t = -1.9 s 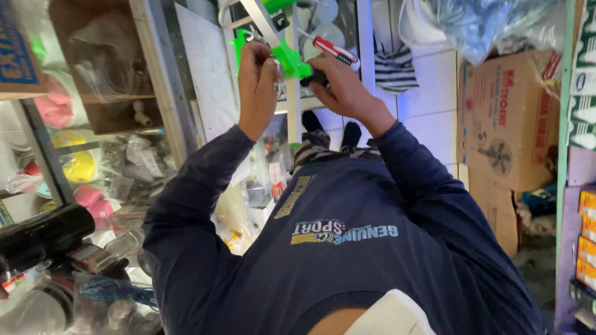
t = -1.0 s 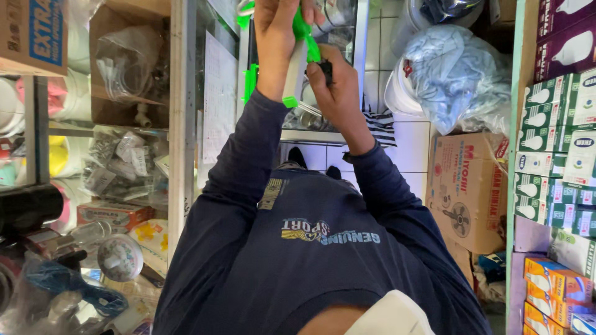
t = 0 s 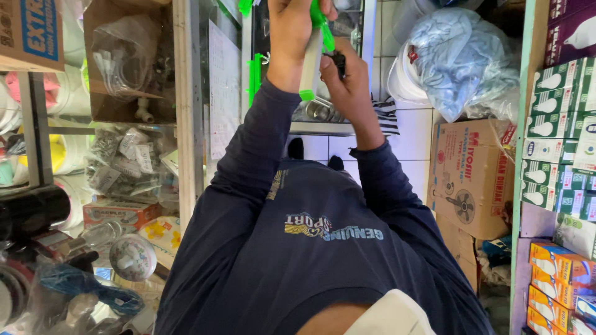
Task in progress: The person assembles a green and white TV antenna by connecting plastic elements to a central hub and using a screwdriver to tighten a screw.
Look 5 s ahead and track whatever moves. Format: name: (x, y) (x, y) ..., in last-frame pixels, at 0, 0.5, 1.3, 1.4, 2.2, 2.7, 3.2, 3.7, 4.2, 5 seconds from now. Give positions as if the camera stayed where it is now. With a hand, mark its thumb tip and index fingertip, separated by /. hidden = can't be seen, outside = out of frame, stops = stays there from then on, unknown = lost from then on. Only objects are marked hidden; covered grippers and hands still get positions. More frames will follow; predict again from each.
green and white TV antenna frame: (320, 20) (326, 22) (329, 25) (329, 25) (331, 29) (318, 32) (318, 37) (327, 31) stops
short aluminium tube with black bracket: (337, 62) (342, 66) (343, 73) (342, 73) (344, 72) (370, 104) (364, 83) (340, 68) (345, 73) (343, 73)
left hand: outside/(323, 6) outside/(330, 8) outside/(335, 8) outside/(336, 9) outside/(336, 18) outside/(322, 20) outside/(319, 8) outside stops
right hand: (323, 56)/(321, 45) (329, 64)/(328, 36) (331, 69)/(339, 50) (331, 69)/(340, 50) (332, 74)/(333, 69) (353, 108)/(366, 92) (358, 94)/(365, 73) (340, 74)/(343, 57) stops

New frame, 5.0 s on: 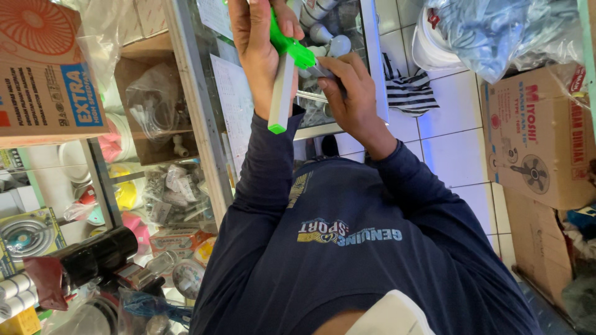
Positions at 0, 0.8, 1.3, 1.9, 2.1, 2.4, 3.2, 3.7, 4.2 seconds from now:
green and white TV antenna frame: (291, 46) (291, 43) (282, 45) (285, 41) (284, 41) (284, 39) (282, 38) (279, 38) (276, 41)
short aluminium tube with black bracket: (326, 74) (320, 72) (313, 69) (312, 68) (310, 68) (309, 68) (305, 70) stops
left hand: (260, 3)/outside outside outside outside outside outside outside outside outside
right hand: (322, 79)/(323, 60) (317, 78)/(320, 56) (317, 72)/(312, 49) (312, 76)/(312, 53) (310, 76)/(311, 57) (311, 77)/(312, 58) (303, 75)/(304, 54) (301, 74)/(301, 54) (301, 75)/(297, 49)

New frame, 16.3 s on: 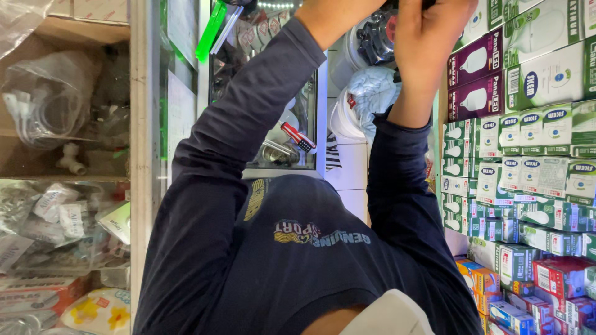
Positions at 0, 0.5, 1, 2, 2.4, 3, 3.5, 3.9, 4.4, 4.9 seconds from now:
green and white TV antenna frame: (216, 28) (302, 28) (414, 29) (257, 125) (256, 134) (257, 134) (252, 132) (262, 134) (285, 127) (290, 120)
short aluminium tube with black bracket: hidden hidden hidden (288, 130) (285, 137) (288, 137) (284, 138) (289, 139) (306, 132) hidden

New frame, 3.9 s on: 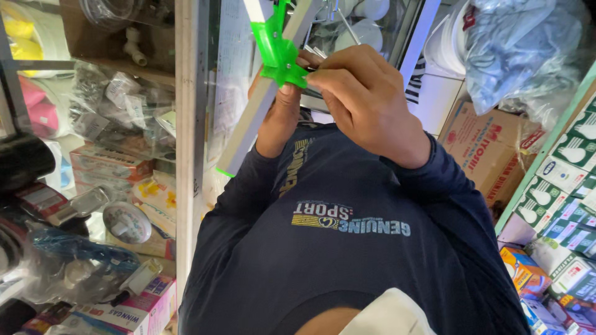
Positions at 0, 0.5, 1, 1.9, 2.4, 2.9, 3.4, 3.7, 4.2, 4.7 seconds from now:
green and white TV antenna frame: (278, 58) (309, 53) (318, 44) outside outside (556, 4) outside outside outside outside
short aluminium tube with black bracket: (311, 71) (330, 68) hidden hidden hidden (459, 49) (495, 59) (521, 66) (573, 80) outside
left hand: (289, 83)/(302, 62) (322, 80)/(328, 62) (332, 74)/(334, 56) (387, 46)/(381, 23) (414, 44)/(408, 24) (456, 66)/(450, 33) (516, 92)/(526, 55) (560, 105)/(579, 67) (595, 104)/outside outside
right hand: (318, 81)/(315, 76) (342, 76)/(344, 76) (335, 72)/(344, 64) (416, 24)/(432, 25) (451, 26)/(473, 15) (532, 51)/(535, 22) (558, 81)/(575, 46) outside outside outside

